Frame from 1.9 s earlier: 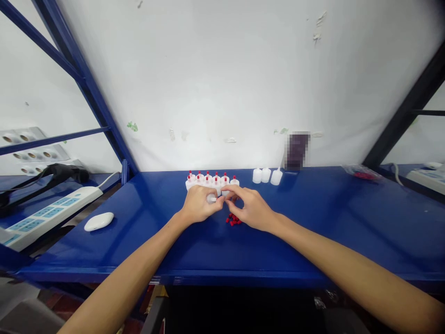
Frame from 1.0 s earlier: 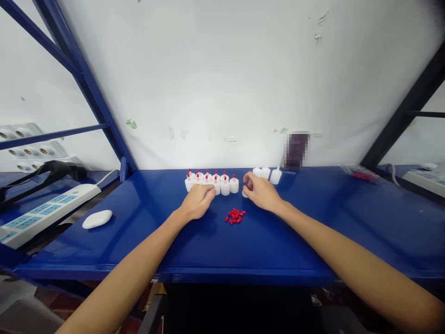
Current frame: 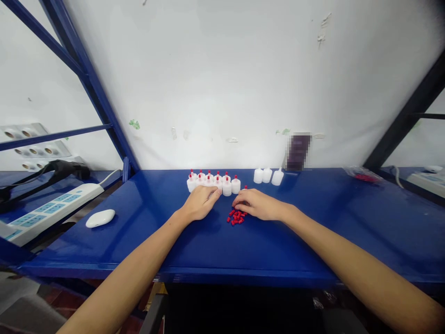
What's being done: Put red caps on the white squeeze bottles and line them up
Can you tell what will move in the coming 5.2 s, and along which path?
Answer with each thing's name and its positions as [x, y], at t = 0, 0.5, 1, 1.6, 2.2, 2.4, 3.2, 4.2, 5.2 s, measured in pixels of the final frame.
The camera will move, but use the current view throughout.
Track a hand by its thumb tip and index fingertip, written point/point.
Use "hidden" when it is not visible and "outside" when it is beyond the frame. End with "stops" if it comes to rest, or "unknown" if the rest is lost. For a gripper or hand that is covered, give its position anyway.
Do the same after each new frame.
white squeeze bottle: hidden [221, 198] [212, 196] [217, 198] [247, 185] [247, 187] hidden hidden hidden
left hand: [222, 191]/[214, 204] [222, 191]/[219, 206] [223, 195]/[214, 205] [227, 194]/[221, 205] [220, 190]/[222, 192] [214, 194]/[218, 196] [217, 195]/[216, 202] [214, 194]/[222, 198] [227, 201]/[233, 195]
right hand: [236, 208]/[234, 211] [228, 200]/[228, 201] [235, 192]/[231, 186] [226, 206]/[222, 199] [250, 181]/[250, 181] [247, 186]/[245, 184] [235, 205]/[234, 207] [231, 201]/[229, 202] [231, 207]/[220, 192]

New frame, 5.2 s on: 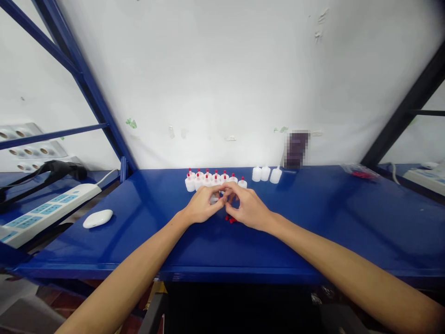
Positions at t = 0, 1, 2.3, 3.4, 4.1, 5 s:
white squeeze bottle: [215, 198] [242, 174] hidden hidden hidden hidden
white squeeze bottle: [257, 173] hidden [256, 174] [254, 182] stops
left hand: [226, 199]/[231, 193] [221, 190]/[222, 192] [220, 192]/[217, 203] [211, 194]/[218, 198] [213, 195]/[219, 199] [224, 200]/[229, 200]
right hand: [229, 205]/[218, 191] [248, 173]/[246, 172] [259, 177]/[254, 166] [242, 209]/[234, 214] [238, 203]/[232, 199] [227, 201]/[219, 195]

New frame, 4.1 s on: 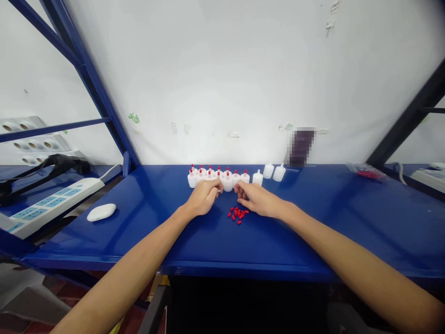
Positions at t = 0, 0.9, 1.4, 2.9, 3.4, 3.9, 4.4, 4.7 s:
white squeeze bottle: hidden [224, 193] [245, 180] [231, 223] [243, 192] [239, 189] stops
left hand: [216, 191]/[221, 196] [227, 196]/[231, 197] [218, 193]/[217, 186] [224, 189]/[221, 197] [227, 190]/[226, 197] [224, 185]/[224, 188] [221, 185]/[222, 191] [220, 184]/[222, 191]
right hand: [240, 200]/[235, 196] [229, 198]/[222, 191] [244, 183]/[239, 175] [233, 233]/[226, 220] [245, 193]/[242, 190] [247, 185]/[242, 181] [251, 178]/[249, 171] [248, 176]/[249, 170]

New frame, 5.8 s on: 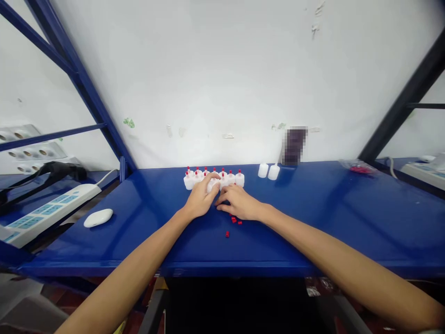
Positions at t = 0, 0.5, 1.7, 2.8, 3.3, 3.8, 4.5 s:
white squeeze bottle: [213, 185] [220, 182] [239, 180] [238, 181] hidden hidden hidden
left hand: [219, 184]/[220, 180] [221, 189]/[219, 197] [219, 186]/[210, 197] [215, 184]/[208, 195] [217, 185]/[209, 197] [216, 185]/[215, 199] [225, 194]/[216, 205]
right hand: [218, 207]/[215, 207] [225, 186]/[222, 186] [245, 182]/[236, 180] [238, 182]/[234, 179] [237, 204]/[228, 204] [230, 193]/[228, 194] [223, 199]/[218, 199]

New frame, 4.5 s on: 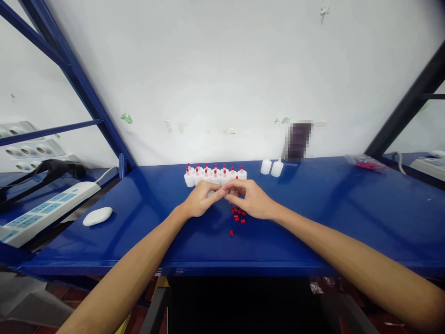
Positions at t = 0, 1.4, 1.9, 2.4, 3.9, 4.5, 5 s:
white squeeze bottle: [219, 191] [239, 175] [237, 178] hidden hidden hidden hidden
white squeeze bottle: hidden hidden hidden hidden hidden [236, 187] [244, 177]
left hand: [227, 191]/[218, 202] [222, 185]/[219, 196] [222, 184]/[217, 196] [226, 190]/[221, 197] [228, 198]/[227, 197] [217, 181]/[217, 177] [223, 182]/[223, 187]
right hand: [225, 196]/[220, 197] [241, 170]/[240, 169] [237, 173]/[238, 172] [238, 201]/[233, 203] [227, 204]/[220, 197] [229, 192]/[233, 191] [244, 175]/[244, 176]

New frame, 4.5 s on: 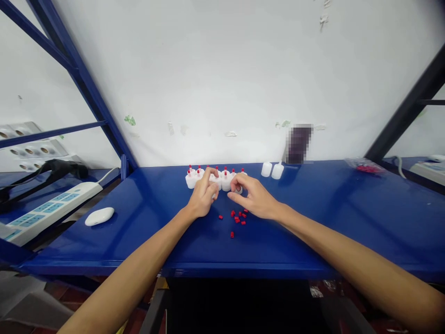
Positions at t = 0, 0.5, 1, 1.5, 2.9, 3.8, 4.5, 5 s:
white squeeze bottle: [237, 189] [245, 179] [244, 188] stops
white squeeze bottle: hidden hidden [215, 194] [215, 195] [219, 197] [217, 191] [246, 181] hidden
small red cap: [232, 234] [232, 234] [232, 234] [229, 239] [225, 197] hidden hidden hidden
left hand: [218, 184]/[218, 179] [224, 185]/[224, 189] [218, 200]/[225, 191] [214, 202]/[227, 191] [228, 202]/[232, 195] [226, 191]/[222, 186] [225, 194]/[221, 202] [227, 194]/[222, 202]
right hand: [230, 194]/[234, 193] [245, 178]/[245, 178] [242, 193]/[238, 192] [231, 243]/[229, 243] [229, 197]/[225, 197] [225, 200]/[221, 196] [248, 180]/[249, 181] [273, 170]/[278, 161]

